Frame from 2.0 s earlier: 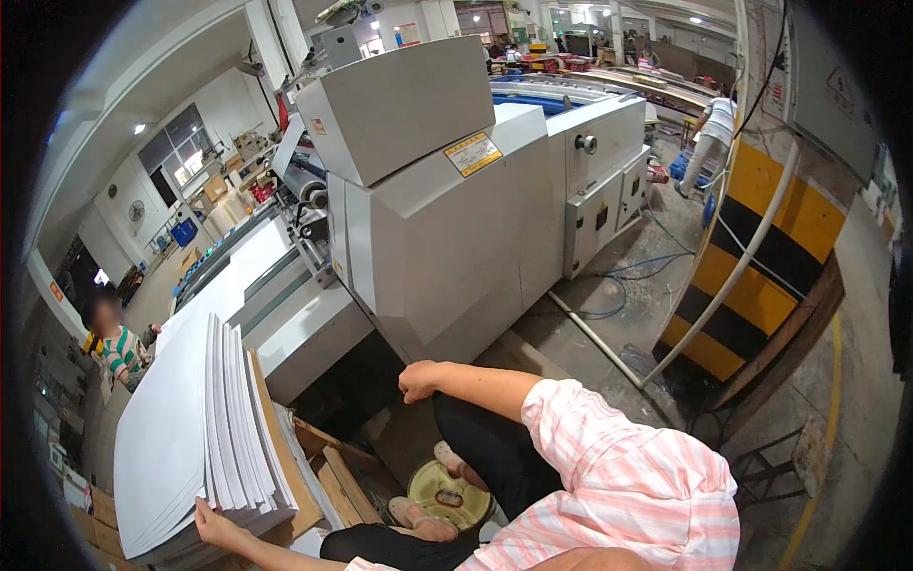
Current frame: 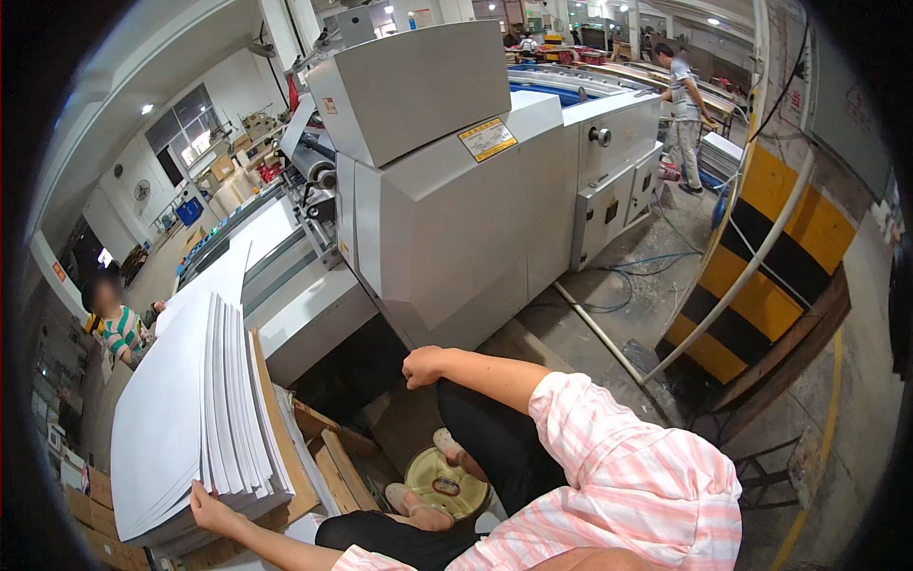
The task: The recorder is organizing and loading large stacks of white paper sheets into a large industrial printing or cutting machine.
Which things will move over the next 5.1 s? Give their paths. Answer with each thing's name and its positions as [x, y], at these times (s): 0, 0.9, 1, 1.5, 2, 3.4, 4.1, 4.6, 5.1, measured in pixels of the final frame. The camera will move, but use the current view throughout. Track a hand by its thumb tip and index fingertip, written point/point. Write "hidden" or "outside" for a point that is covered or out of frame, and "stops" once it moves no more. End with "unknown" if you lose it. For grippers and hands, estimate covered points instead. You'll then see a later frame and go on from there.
bunch of large white paper sheets: [158, 420] [157, 418] [158, 418] [160, 414] [151, 436] [141, 477] [146, 451] [128, 444] [149, 450]
left hand: [192, 481]/[196, 480] [190, 480]/[193, 478] [187, 487]/[184, 487] [188, 486]/[187, 493] [202, 477]/[209, 474] [200, 482]/[197, 484] [204, 481]/[213, 475] [210, 479]/[205, 471] [199, 497]/[199, 491]
right hand: [412, 388]/[414, 382] [412, 389]/[413, 382] [411, 389]/[413, 382] [413, 390]/[415, 382] [253, 433]/[255, 430] [193, 456]/[187, 449] [201, 465]/[202, 457] [160, 445]/[164, 438] [206, 480]/[213, 462]

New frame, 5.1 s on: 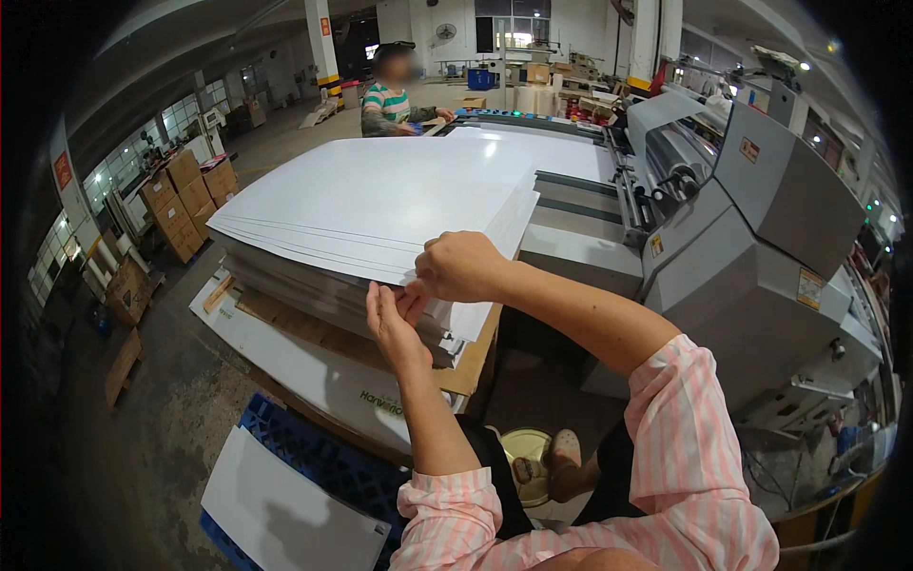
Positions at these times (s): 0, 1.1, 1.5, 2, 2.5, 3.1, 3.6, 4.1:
bunch of large white paper sheets: [378, 204] [378, 172] [380, 201] [376, 184] [381, 206] [384, 201] [387, 172] [383, 193]
left hand: [383, 288]/[377, 281] [409, 282]/[422, 286] [408, 280]/[420, 283] [410, 285]/[413, 277] [383, 287]/[373, 283] [403, 278]/[376, 275] [411, 281]/[420, 296] [389, 274]/[403, 266]
right hand: [417, 286]/[439, 280] [409, 200]/[419, 201] [422, 276]/[434, 270] [415, 238]/[429, 237] [419, 287]/[432, 279] [430, 266]/[420, 254] [410, 206]/[426, 207] [422, 276]/[422, 262]

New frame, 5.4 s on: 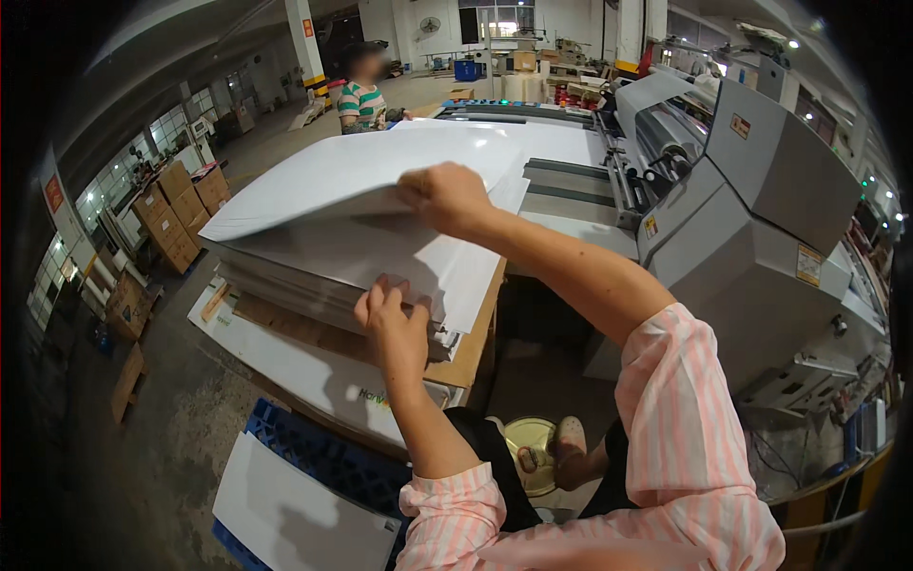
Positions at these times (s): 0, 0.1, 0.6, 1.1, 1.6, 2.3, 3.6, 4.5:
bunch of large white paper sheets: [359, 171] [362, 177] [367, 190] [328, 202] [336, 206] [358, 168] [368, 194] [365, 191]
left hand: [416, 300]/[401, 284] [422, 309]/[405, 289] [425, 307]/[403, 288] [404, 277]/[366, 268] [381, 280]/[375, 274] [394, 276]/[408, 282] [382, 280]/[360, 272] [384, 281]/[361, 275]
right hand: [399, 206]/[411, 207] [400, 222]/[412, 221] [427, 258]/[435, 253] [433, 254]/[418, 252] [407, 267]/[427, 266] [385, 184]/[399, 198] [419, 266]/[429, 261] [399, 254]/[416, 245]

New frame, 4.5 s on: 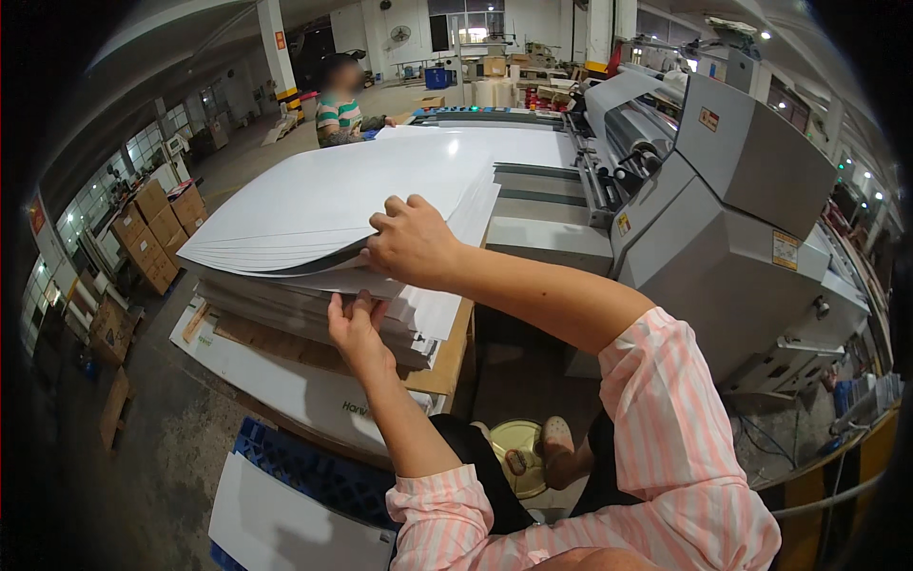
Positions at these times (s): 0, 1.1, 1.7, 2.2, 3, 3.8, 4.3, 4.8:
bunch of large white paper sheets: [340, 204] [346, 203] [346, 176] [341, 207] [347, 206] [338, 189] [339, 206] [337, 183]
left hand: [362, 292]/[340, 288] [375, 289]/[382, 295] [379, 294]/[374, 283] [356, 294]/[332, 293] [362, 278]/[338, 289] [371, 288]/[383, 298] [370, 287]/[379, 283] [373, 289]/[376, 280]
right hand: [375, 265]/[392, 255] [391, 271]/[393, 266] [373, 216]/[380, 219] [398, 281]/[375, 275] [383, 270]/[391, 267] [371, 230]/[375, 233] [402, 277]/[377, 272] [354, 212]/[359, 214]

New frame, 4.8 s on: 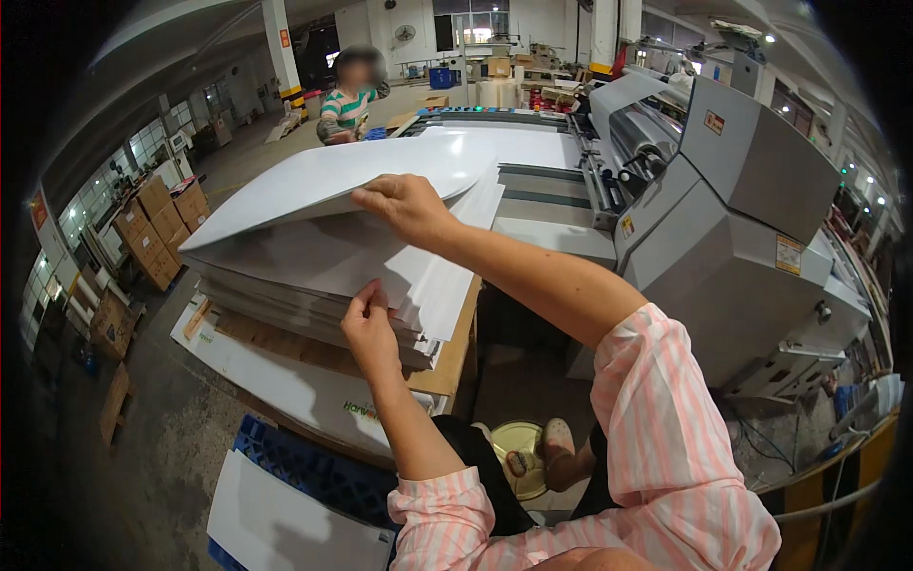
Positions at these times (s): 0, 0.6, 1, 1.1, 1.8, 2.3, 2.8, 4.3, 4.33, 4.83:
bunch of large white paper sheets: [340, 181] [342, 209] [341, 203] [341, 203] [344, 202] [344, 203] [342, 207] [361, 203] [360, 203] [383, 200]
left hand: [375, 289]/[378, 280] [381, 292]/[381, 283] [364, 290]/[337, 289] [365, 288]/[340, 289] [360, 284]/[329, 292] [373, 288]/[381, 300] [375, 286]/[384, 292] [350, 295]/[339, 285] [352, 298]/[340, 287] [367, 311]/[353, 290]
right hand: [357, 211]/[362, 214] [394, 277]/[392, 272] [408, 277]/[389, 275] [402, 280]/[392, 275] [381, 259]/[385, 255] [385, 267]/[383, 264] [385, 270]/[389, 266] [369, 282]/[368, 273] [365, 277]/[368, 270] [373, 273]/[382, 272]

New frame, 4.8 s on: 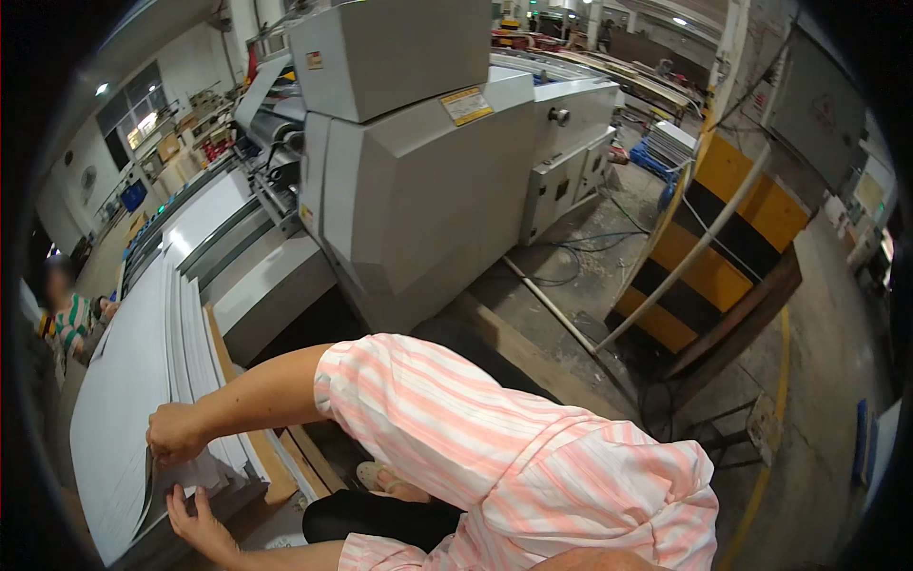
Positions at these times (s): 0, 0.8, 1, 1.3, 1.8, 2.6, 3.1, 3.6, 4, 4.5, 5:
left hand: [194, 493]/[175, 488] [156, 474]/[158, 467] [158, 468]/[163, 466] [167, 461]/[174, 459] [164, 466]/[172, 463] [163, 473]/[169, 471] stops
right hand: [168, 466]/[172, 457] [522, 47]/[519, 48] [552, 57]/[540, 56] [387, 343]/[380, 332] [365, 380]/[363, 369] [353, 395]/[349, 389] [347, 387]/[349, 386] [340, 396]/[341, 395] [345, 389]/[347, 389] [347, 389]/[348, 388] [354, 384]/[353, 381]

